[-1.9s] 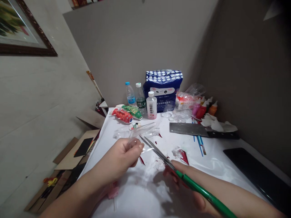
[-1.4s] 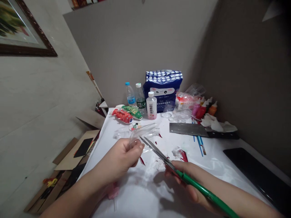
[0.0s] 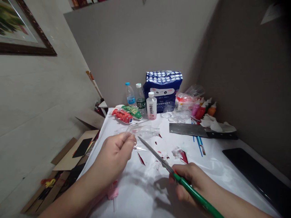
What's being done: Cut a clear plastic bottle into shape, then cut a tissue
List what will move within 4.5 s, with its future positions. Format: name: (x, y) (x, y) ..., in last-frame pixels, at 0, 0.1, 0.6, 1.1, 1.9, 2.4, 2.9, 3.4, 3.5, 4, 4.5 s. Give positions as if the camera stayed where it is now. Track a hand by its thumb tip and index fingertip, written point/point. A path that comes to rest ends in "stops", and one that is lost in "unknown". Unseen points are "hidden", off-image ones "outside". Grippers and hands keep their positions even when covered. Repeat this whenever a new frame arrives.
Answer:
clear plastic bottle piece: (140, 139) (140, 139) (142, 142) (145, 142) (140, 143) (139, 145) (143, 146) (145, 147) (145, 147) (143, 147) (140, 150)
left hand: (133, 136)/(131, 149) (134, 137)/(130, 150) (136, 139)/(130, 152) (139, 141)/(131, 154) (132, 138)/(131, 147) (132, 141)/(124, 157) (135, 142)/(128, 158) (137, 142)/(129, 159) (138, 141)/(129, 158) (135, 143)/(135, 148) (133, 145)/(121, 161)
right hand: (172, 193)/(176, 191) (172, 192)/(173, 190) (176, 198)/(174, 186) (165, 193)/(177, 190) (166, 195)/(181, 193) (172, 200)/(173, 182) (167, 192)/(174, 187) (164, 193)/(175, 189) (165, 191)/(177, 188) (168, 193)/(179, 189) (166, 195)/(177, 196)

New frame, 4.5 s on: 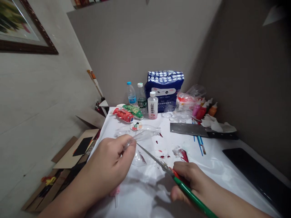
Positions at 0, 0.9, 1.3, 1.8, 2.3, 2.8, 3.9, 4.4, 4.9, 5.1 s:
green-handled scissors: (175, 177) (171, 177) (173, 179) (175, 178) (172, 180) (168, 180) (174, 179) stops
clear plastic bottle piece: (142, 148) (144, 148) (147, 150) (147, 149) (145, 152) (143, 151) (147, 149) (148, 150) stops
left hand: (135, 143)/(123, 158) (138, 145)/(128, 163) (141, 147)/(134, 163) (138, 148)/(131, 161) (136, 144)/(131, 158) (133, 145)/(127, 159) (143, 146)/(141, 160) (141, 142)/(143, 155) (138, 141)/(132, 161) (138, 144)/(131, 164)
right hand: (167, 193)/(178, 194) (173, 206)/(172, 189) (164, 193)/(176, 190) (164, 192)/(178, 193) (167, 202)/(174, 201) (167, 209)/(164, 189) (170, 198)/(179, 196) (171, 199)/(180, 199) (168, 201)/(174, 193) (172, 210)/(172, 191)

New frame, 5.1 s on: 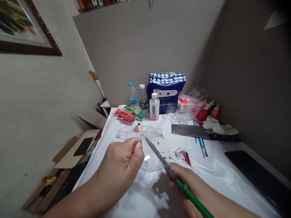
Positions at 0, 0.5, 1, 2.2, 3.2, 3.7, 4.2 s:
green-handled scissors: (176, 179) (178, 176) (177, 179) hidden (178, 175) (177, 173) (176, 176)
clear plastic bottle piece: (151, 151) (155, 154) (157, 156) (156, 152) (159, 152) (159, 151) (157, 155)
left hand: (140, 143)/(133, 163) (144, 146)/(136, 163) (151, 148)/(145, 173) (152, 150)/(146, 164) (156, 157)/(148, 168) (156, 152)/(151, 168) (155, 159)/(154, 171)
right hand: (174, 211)/(174, 192) (168, 196)/(176, 187) (178, 199)/(173, 189) unknown

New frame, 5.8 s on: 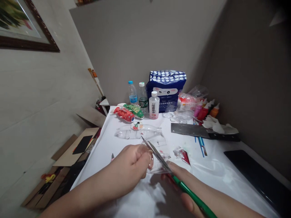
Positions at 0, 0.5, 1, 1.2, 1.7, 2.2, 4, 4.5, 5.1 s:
clear plastic bottle piece: (157, 155) (156, 155) (156, 154) (156, 154) (158, 155) (160, 158) (159, 161) (161, 162) (163, 165)
left hand: (150, 154)/(149, 170) (152, 153)/(151, 169) (153, 154)/(153, 171) (152, 154)/(152, 171) (154, 155)/(149, 175) (152, 160)/(145, 176) (149, 145)/(142, 162) (149, 146)/(142, 163) (150, 148)/(142, 165)
right hand: (170, 194)/(165, 182) (168, 194)/(170, 186) (170, 196)/(175, 187) (169, 194)/(176, 188) (167, 189)/(180, 187) (167, 192)/(181, 187) (168, 189)/(175, 186) (171, 190)/(176, 189) (168, 191)/(178, 190)

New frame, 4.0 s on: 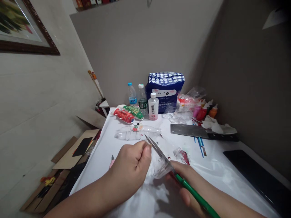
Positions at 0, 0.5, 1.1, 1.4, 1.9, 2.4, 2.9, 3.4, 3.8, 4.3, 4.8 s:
green-handled scissors: (176, 176) (178, 177) (178, 178) (178, 179) (175, 177) (176, 177) (175, 180) (176, 180) (179, 181) (180, 183) (181, 185)
clear plastic bottle piece: (159, 162) (161, 162) (162, 165) (162, 167) (160, 165) (162, 165) (163, 168) (165, 172) (167, 174) (171, 182) (171, 182)
left hand: (148, 146)/(142, 163) (149, 147)/(143, 163) (150, 148)/(142, 166) (148, 146)/(147, 163) (146, 145)/(143, 163) (148, 146)/(146, 163) (148, 147)/(147, 166) (151, 150)/(149, 169) (152, 150)/(151, 171) (156, 158)/(153, 177) (157, 158)/(153, 178)
right hand: (168, 188)/(175, 186) (171, 190)/(176, 189) (168, 191)/(178, 190) (175, 196)/(179, 192) (170, 198)/(170, 187) (166, 189)/(177, 191) (165, 196)/(173, 191) (170, 201)/(170, 188) (167, 192)/(175, 194) (168, 202)/(172, 190) (167, 192)/(175, 197)

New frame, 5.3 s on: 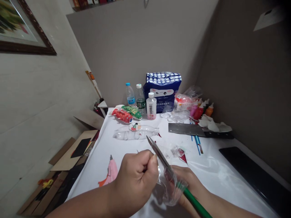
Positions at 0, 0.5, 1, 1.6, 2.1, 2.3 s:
green-handled scissors: (178, 183) (179, 182) (172, 176) (175, 172) stops
clear plastic bottle piece: (168, 181) (168, 181) (165, 173) (171, 169) (164, 164) (165, 158)
left hand: (155, 157)/(151, 178) (154, 156)/(150, 178) (149, 153)/(148, 168) (157, 158)/(158, 160) (158, 160)/(166, 158) (165, 158)/(167, 163)
right hand: (164, 191)/(171, 195) (166, 192)/(175, 197) (168, 173)/(172, 170) (191, 195)/(166, 159) (172, 164)/(163, 160) (175, 165)/(167, 148)

